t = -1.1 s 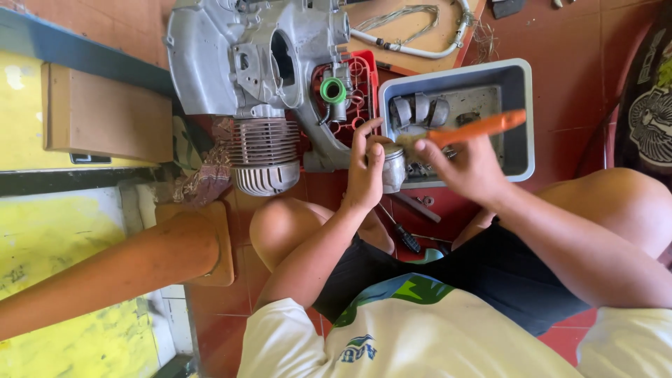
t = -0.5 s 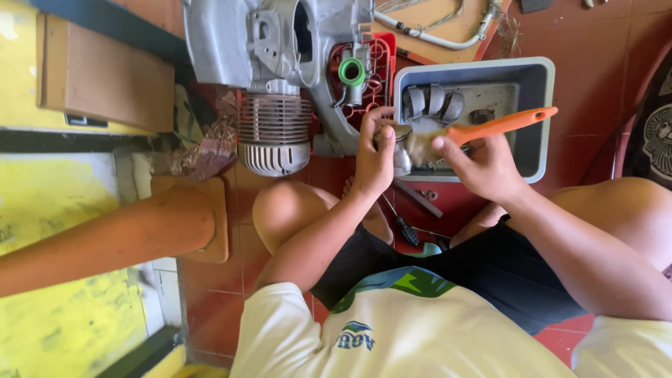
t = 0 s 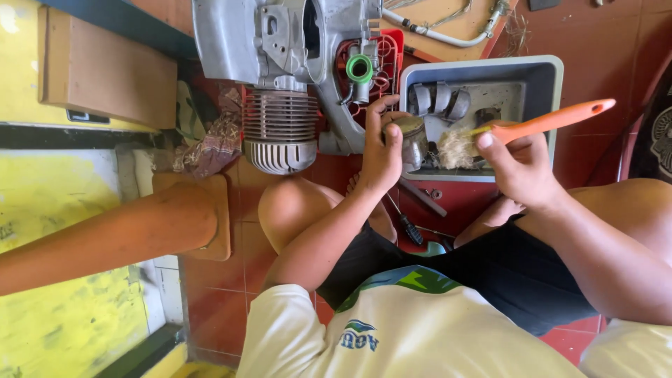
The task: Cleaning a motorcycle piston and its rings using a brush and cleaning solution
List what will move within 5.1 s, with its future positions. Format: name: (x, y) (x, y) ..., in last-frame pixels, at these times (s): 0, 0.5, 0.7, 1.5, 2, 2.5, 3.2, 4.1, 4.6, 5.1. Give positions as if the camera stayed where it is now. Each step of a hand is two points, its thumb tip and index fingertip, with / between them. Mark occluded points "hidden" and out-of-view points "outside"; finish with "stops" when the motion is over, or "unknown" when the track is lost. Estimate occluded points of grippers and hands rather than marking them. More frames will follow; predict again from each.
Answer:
metal piston: (411, 143) (420, 142) (421, 143) (438, 159) (430, 143) (427, 142) (431, 141) (432, 146) (427, 134) (438, 154)
orange-handled paintbrush: (523, 129) (509, 121) (486, 129) (525, 110) (523, 151) (525, 117) (531, 123) (522, 135) (506, 128) (535, 141)
left hand: (399, 133)/(400, 102) (423, 138)/(411, 97) (406, 132)/(401, 97) (472, 187)/(458, 117) (465, 175)/(446, 133) (448, 152)/(435, 121) (460, 164)/(434, 120) (461, 162)/(438, 129) (450, 155)/(431, 123) (453, 173)/(441, 133)
right hand: (480, 134)/(497, 161) (464, 133)/(462, 135) (452, 138)/(450, 146) (504, 118)/(477, 139) (461, 152)/(457, 138) (476, 119)/(471, 114) (477, 121)/(471, 123) (463, 130)/(467, 122) (456, 123)/(471, 123) (480, 132)/(477, 124)

